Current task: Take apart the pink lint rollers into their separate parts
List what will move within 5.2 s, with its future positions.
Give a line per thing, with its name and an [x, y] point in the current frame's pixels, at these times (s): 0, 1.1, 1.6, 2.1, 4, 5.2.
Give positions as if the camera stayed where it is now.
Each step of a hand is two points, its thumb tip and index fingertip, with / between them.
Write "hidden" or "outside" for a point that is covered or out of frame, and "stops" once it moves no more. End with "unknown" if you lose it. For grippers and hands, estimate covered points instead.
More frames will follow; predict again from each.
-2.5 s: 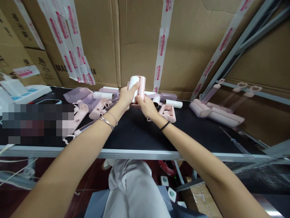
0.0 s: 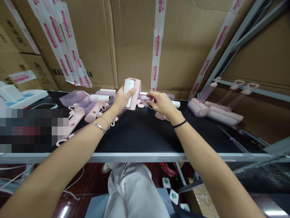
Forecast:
white adhesive roll: [129, 92] [136, 86] [134, 88] [133, 92] [134, 98] hidden
pink roller frame: [135, 94] [143, 89] [141, 90] [139, 93] [141, 97] [190, 100]
roller handle with heart loop: [146, 98] [150, 94] [149, 95] [148, 96] [150, 96] [203, 89]
translucent purple roller cover: [80, 96] [80, 96] [97, 88] [124, 90] [134, 98] [186, 107]
left hand: [136, 87]/[132, 89] [112, 98]/[103, 93] [102, 90]/[98, 87] [109, 69]/[131, 82] unknown
right hand: [147, 101]/[146, 99] [150, 97]/[150, 94] [150, 98]/[150, 95] [149, 98]/[148, 96] [152, 97]/[148, 94] [191, 99]/[195, 97]

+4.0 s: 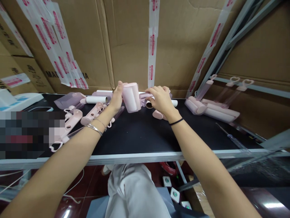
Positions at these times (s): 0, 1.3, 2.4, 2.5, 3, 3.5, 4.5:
pink roller frame: [137, 97] [187, 99] [189, 103] stops
roller handle with heart loop: [147, 96] [200, 87] [195, 87] stops
translucent purple roller cover: [130, 98] [184, 106] [186, 107] stops
white adhesive roll: [149, 105] [149, 105] [149, 103] [147, 105] [146, 107] [145, 97] [145, 103]
round pink end cap: [138, 106] [138, 106] [138, 106] [138, 106] [136, 109] [136, 105] [137, 94]
right hand: [148, 97]/[145, 94] [188, 98]/[191, 96] [154, 103]/[147, 100] [153, 106]/[144, 101] [150, 109]/[142, 104] [146, 101]/[142, 94] [135, 102]/[135, 92]

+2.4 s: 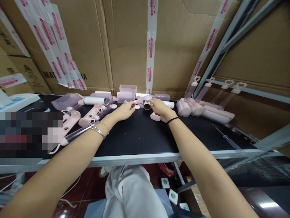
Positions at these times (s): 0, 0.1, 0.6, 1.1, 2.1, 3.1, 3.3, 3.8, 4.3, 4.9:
white adhesive roll: [147, 105] [145, 106] [144, 108] [143, 99] [142, 106] [133, 109] [132, 110] [134, 109] [121, 100] [128, 102]
round pink end cap: [137, 107] [136, 107] [135, 110] [135, 106] [136, 96] [135, 98] [135, 98] [135, 98] hidden hidden
round pink end cap: hidden hidden hidden hidden hidden hidden hidden [147, 101] [133, 106] [133, 111]
right hand: [152, 105]/[145, 101] [152, 107]/[142, 102] [149, 110]/[140, 105] [144, 103]/[140, 95] [134, 103]/[134, 94] [149, 105]/[150, 110] [149, 111]/[149, 111] [148, 103]/[147, 99] [132, 111]/[133, 104] [133, 115]/[132, 106]

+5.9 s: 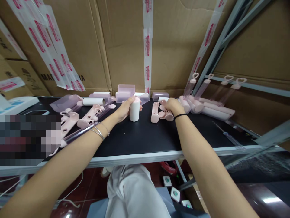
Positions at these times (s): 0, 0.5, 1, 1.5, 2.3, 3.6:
white adhesive roll: [135, 110] [137, 109] [136, 108] [134, 101] [124, 91] [127, 92]
pink roller frame: [169, 113] [159, 95] [159, 98] [145, 101] [130, 90] [133, 94]
round pink end cap: [136, 99] [139, 98] [138, 98] [136, 91] hidden hidden
left hand: [135, 93]/[140, 103] [144, 116]/[142, 108] [144, 115]/[141, 108] [142, 104]/[140, 98] [128, 82]/[130, 92] [131, 87]/[130, 98]
right hand: [163, 103]/[165, 106] [163, 83]/[160, 76] [162, 85]/[160, 80] [142, 88]/[140, 81] [131, 92]/[130, 95] [131, 94]/[133, 99]

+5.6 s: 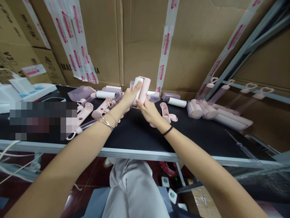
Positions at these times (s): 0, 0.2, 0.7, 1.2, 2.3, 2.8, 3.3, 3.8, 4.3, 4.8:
white adhesive roll: [137, 88] [137, 90] [130, 88] [126, 88] [137, 88] [150, 97] [144, 92] [145, 94] [149, 99] [150, 98]
pink roller frame: [144, 91] [144, 93] [136, 87] [133, 87] [138, 104] [142, 95] [138, 91] [138, 91] [143, 93] [153, 97]
pink roller frame: [165, 112] [165, 112] [165, 112] [165, 117] [165, 120] stops
translucent purple roller cover: hidden hidden [151, 100] [151, 100] [162, 98] [156, 99] [150, 103] [157, 97] [152, 99] [148, 99]
left hand: [141, 81]/[143, 93] [140, 81]/[145, 93] [127, 74]/[137, 85] [125, 75]/[133, 86] [139, 81]/[135, 82] [150, 90]/[148, 93] [145, 89]/[141, 91] [139, 85]/[142, 92] [143, 89]/[145, 91] [155, 103]/[151, 89]
right hand: [136, 99]/[137, 104] [137, 100]/[137, 102] [156, 96]/[154, 98] [161, 103]/[164, 102] [174, 75]/[160, 85] [170, 79]/[159, 90] [150, 91]/[151, 89] [155, 87]/[157, 85] [151, 90]/[154, 86] [154, 90]/[157, 84]

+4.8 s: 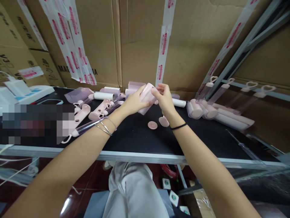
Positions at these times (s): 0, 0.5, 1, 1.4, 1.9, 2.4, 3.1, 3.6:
white adhesive roll: [147, 99] [142, 113] [142, 113] [142, 113] hidden hidden hidden hidden
pink roller frame: [151, 97] [139, 106] [141, 106] [143, 106] [152, 108] [150, 110] stops
translucent purple roller cover: [146, 99] [140, 112] [143, 112] [144, 112] [150, 114] [149, 116] stops
roller handle with heart loop: [122, 112] [121, 113] [125, 104] [152, 87] [161, 88] [157, 90] [158, 91] [155, 91]
left hand: [153, 104]/[149, 89] [132, 104]/[130, 104] [132, 90]/[127, 84] [144, 84]/[141, 84] [150, 119]/[147, 106] [152, 121]/[150, 109] [152, 121]/[150, 109] [151, 119]/[151, 108]
right hand: [152, 90]/[155, 84] [144, 107]/[144, 103] [146, 101]/[142, 94] [149, 89]/[148, 83] [164, 81]/[157, 81] [154, 82]/[150, 83] [153, 85]/[151, 84] [148, 92]/[145, 91]

